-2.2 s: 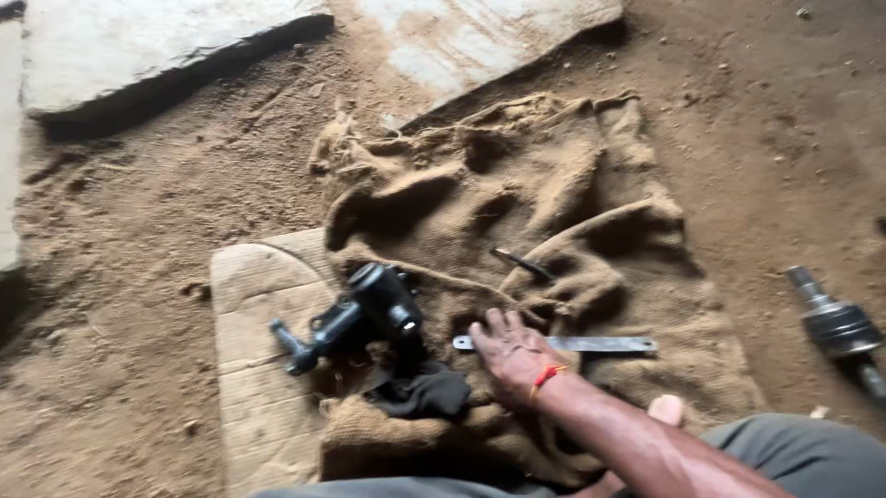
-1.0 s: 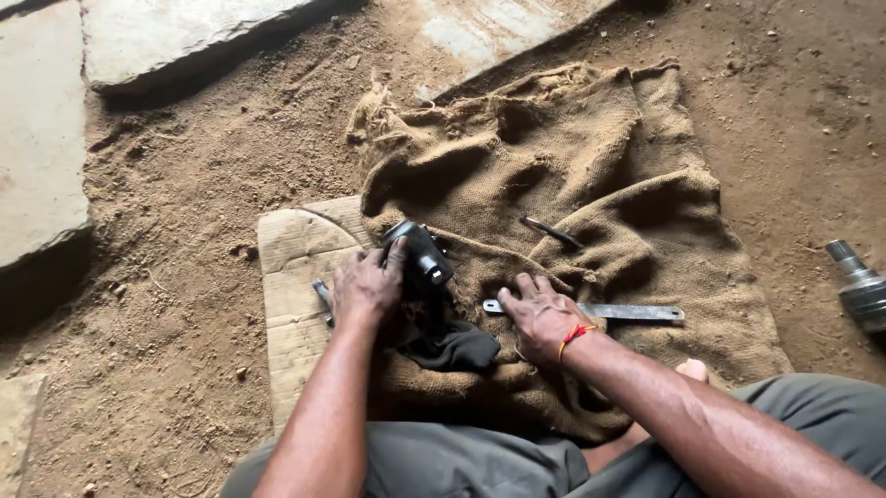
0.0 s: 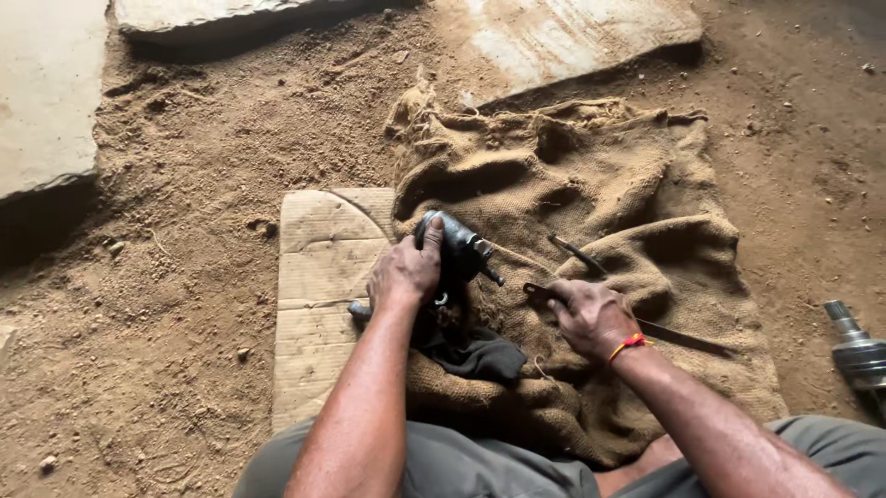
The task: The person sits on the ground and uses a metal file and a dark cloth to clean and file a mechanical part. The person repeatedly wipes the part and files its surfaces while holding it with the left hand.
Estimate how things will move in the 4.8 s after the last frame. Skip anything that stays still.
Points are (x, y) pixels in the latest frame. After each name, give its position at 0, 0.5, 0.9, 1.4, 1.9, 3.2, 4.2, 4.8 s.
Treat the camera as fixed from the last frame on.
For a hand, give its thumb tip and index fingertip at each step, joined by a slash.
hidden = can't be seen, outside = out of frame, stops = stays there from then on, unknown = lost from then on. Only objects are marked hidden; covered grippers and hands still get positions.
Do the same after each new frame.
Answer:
long flat metal file: (645, 326) (536, 352) (535, 352) (497, 249) (481, 267) (491, 234) (491, 251) (587, 322)
right hand: (549, 300)/(551, 292) (497, 269)/(499, 275) (491, 271)/(490, 262) (498, 255)/(501, 246) (486, 272)/(485, 263) (499, 244)/(492, 223) (503, 261)/(493, 248) (486, 272)/(483, 273)

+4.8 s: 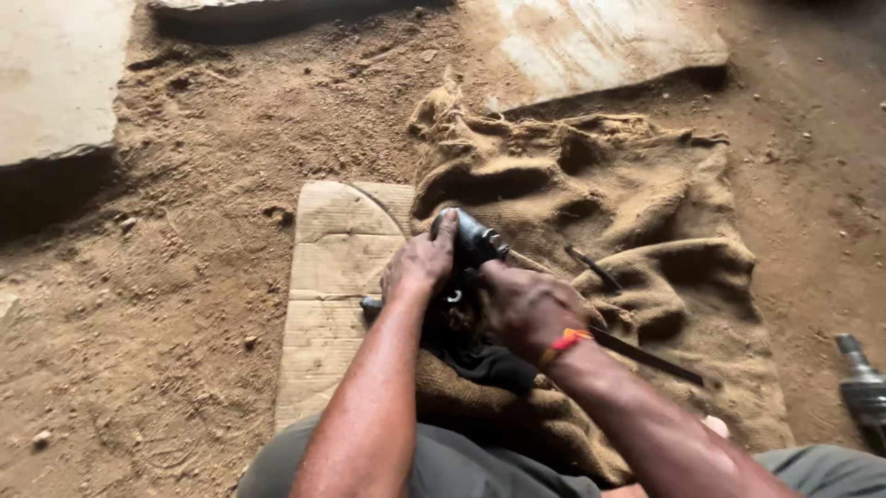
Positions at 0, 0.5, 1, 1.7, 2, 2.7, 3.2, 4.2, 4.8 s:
black metal steering gearbox: (467, 246) (467, 255) (462, 255) (463, 255) (466, 251) (468, 250) (464, 258) (480, 281) (492, 272)
long flat metal file: (602, 339) (646, 357) (646, 357) (646, 357) (646, 357) (646, 357) (646, 357) (639, 285) (581, 286)
dark cloth rag: (494, 365) (494, 365) (553, 224) (469, 199) (482, 199) (495, 185) (526, 303) (551, 356) (551, 356)
left hand: (451, 208)/(435, 238) (449, 212)/(426, 240) (444, 214)/(426, 242) (446, 218)/(435, 256) (450, 215)/(435, 246) (448, 214)/(432, 242) (451, 225)/(428, 252) (463, 305)/(429, 261) (441, 270)/(443, 258)
right hand: (500, 279)/(497, 280) (522, 333)/(531, 325) (581, 227)/(569, 230) (483, 215)/(487, 209) (501, 234)/(498, 220) (521, 219)/(516, 211) (539, 321)/(529, 308) (621, 297)/(624, 288) (576, 295)/(574, 305)

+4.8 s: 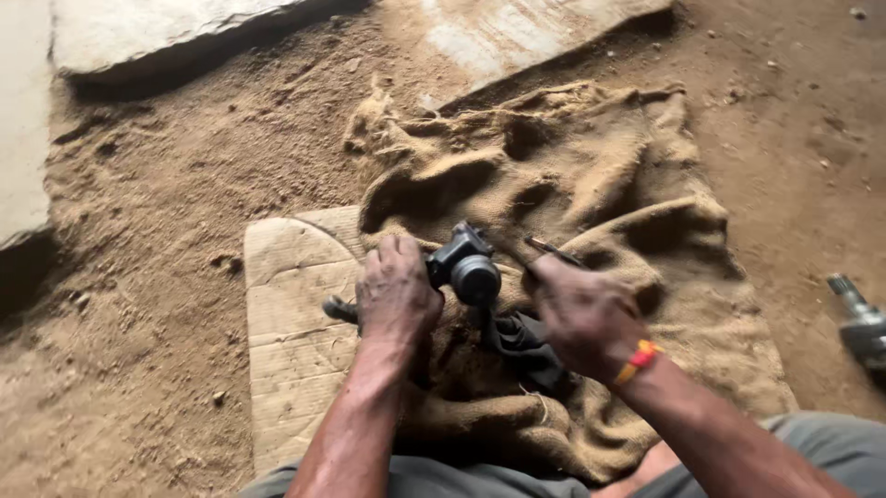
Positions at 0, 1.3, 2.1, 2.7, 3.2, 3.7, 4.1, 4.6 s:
black metal steering gearbox: (462, 266) (464, 266) (449, 265) (445, 262) stops
long flat metal file: (533, 277) hidden (522, 265) (519, 274) (507, 273) (504, 282) (503, 273) (509, 272)
left hand: (409, 274)/(410, 262) (410, 277)/(409, 258) (408, 270)/(400, 241) (415, 267)/(422, 248) (413, 266)/(414, 246) stops
right hand: (541, 280)/(543, 289) (532, 290)/(532, 286) (524, 289)/(526, 275) (526, 280)/(513, 263) (515, 281)/(514, 271) (511, 277)/(512, 280) (515, 276)/(514, 272) (527, 266)/(527, 272)

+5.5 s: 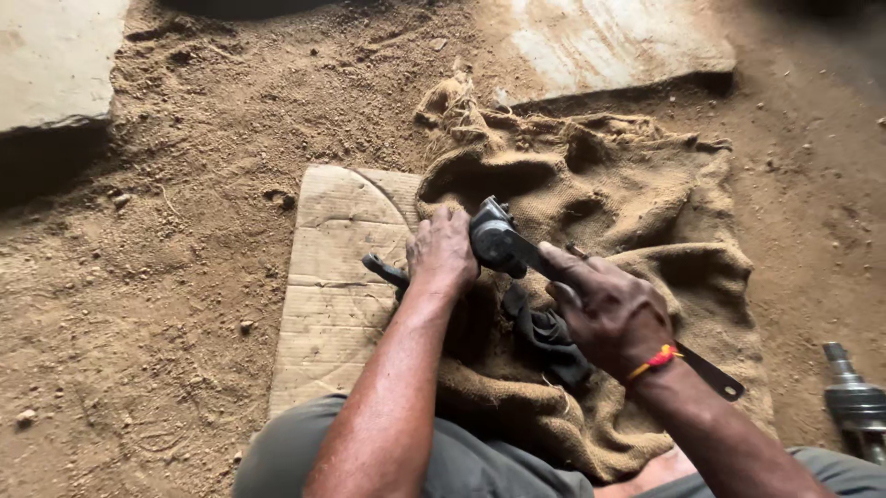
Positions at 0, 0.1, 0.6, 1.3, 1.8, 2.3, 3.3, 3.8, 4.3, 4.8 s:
black metal steering gearbox: (491, 238) (497, 239) (498, 239) (496, 240) (495, 238) (490, 257) (492, 277) (492, 281) (484, 275) (483, 275)
long flat metal file: (609, 307) (621, 312) (637, 315) (584, 281) (547, 210) (578, 266) (553, 298) (557, 273) (554, 296) (563, 291)
left hand: (461, 248)/(466, 228) (466, 246)/(469, 225) (466, 254)/(469, 227) (468, 248)/(469, 227) (464, 247)/(467, 226) (460, 260)/(465, 235) (462, 274)/(479, 250) (468, 285)/(473, 257) (460, 283)/(463, 261) (457, 287)/(461, 257)
right hand: (558, 286)/(547, 246) (555, 287)/(540, 250) (559, 286)/(542, 258) (559, 285)/(558, 253) (556, 231)/(547, 211) (589, 287)/(575, 256) (559, 298)/(545, 276) (568, 283)/(559, 268) (569, 300)/(560, 285) (576, 294)/(566, 287)

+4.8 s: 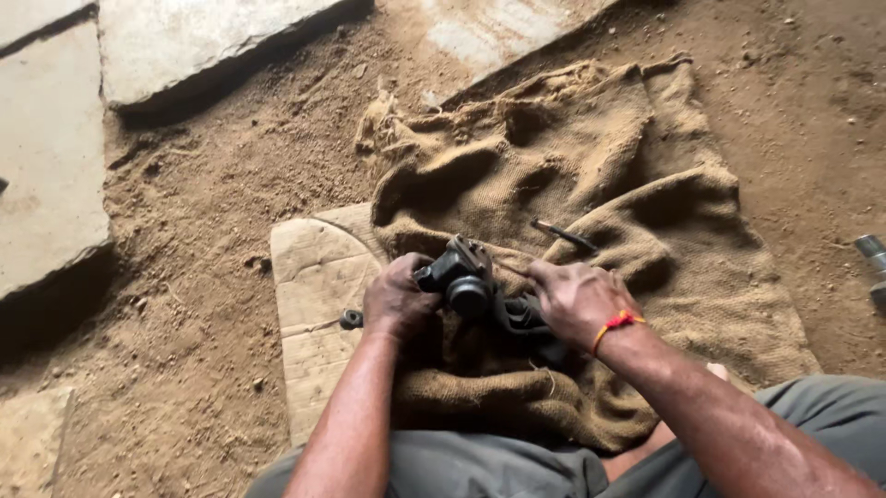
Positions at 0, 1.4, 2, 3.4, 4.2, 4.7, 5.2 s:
black metal steering gearbox: (457, 277) (461, 277) (458, 282) (451, 273) (451, 262) (460, 254) (292, 182)
long flat metal file: (523, 274) (609, 285) (619, 255) (486, 252) (657, 311) stops
dark cloth rag: (526, 322) (526, 322) (526, 322) (526, 322) (551, 264) (524, 267) (449, 318)
left hand: (436, 297)/(431, 267) (437, 292)/(432, 268) (438, 285)/(430, 272) (440, 290)/(427, 266) (437, 287)/(427, 258) (443, 278)/(436, 246) (307, 205)/(276, 198)
right hand: (533, 274)/(528, 268) (532, 245)/(525, 233) (503, 246)/(497, 249) (503, 260)/(493, 250) (590, 217)/(580, 218) (540, 267)/(540, 254) (465, 299)/(461, 284)

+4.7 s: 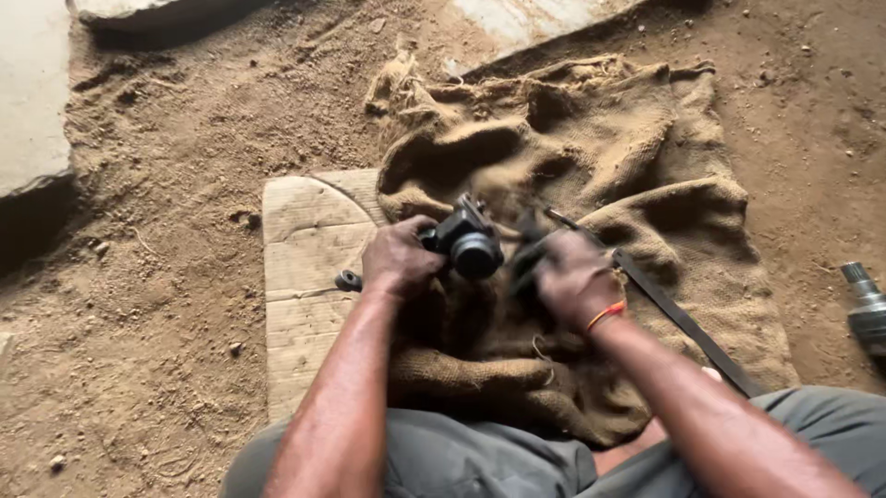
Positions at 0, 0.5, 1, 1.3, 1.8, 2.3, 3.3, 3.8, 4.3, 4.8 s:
black metal steering gearbox: (464, 239) (308, 134) (339, 155) (342, 168) (382, 163) (470, 240) (482, 260) stops
dark cloth rag: (530, 260) (456, 303) (523, 144) (530, 219) (410, 298) (605, 282) (605, 286) (538, 216) (542, 212) (533, 218)
brown burlap sack: (574, 221) (563, 232) (543, 244) (544, 256) (555, 244) (585, 242) stops
left hand: (444, 262)/(439, 228) (322, 163)/(287, 150) (323, 191)/(298, 168) (342, 189)/(317, 167) (378, 187)/(351, 167) (452, 248)/(448, 228) (457, 277)/(456, 242) stops
right hand: (542, 262)/(543, 248) (468, 286)/(463, 270) (492, 198)/(485, 175) (507, 200)/(510, 170) (417, 329)/(418, 296) (620, 235)/(626, 239) (612, 242)/(618, 238) (512, 239)/(512, 224) (513, 219)/(514, 225) (519, 219)/(518, 228)

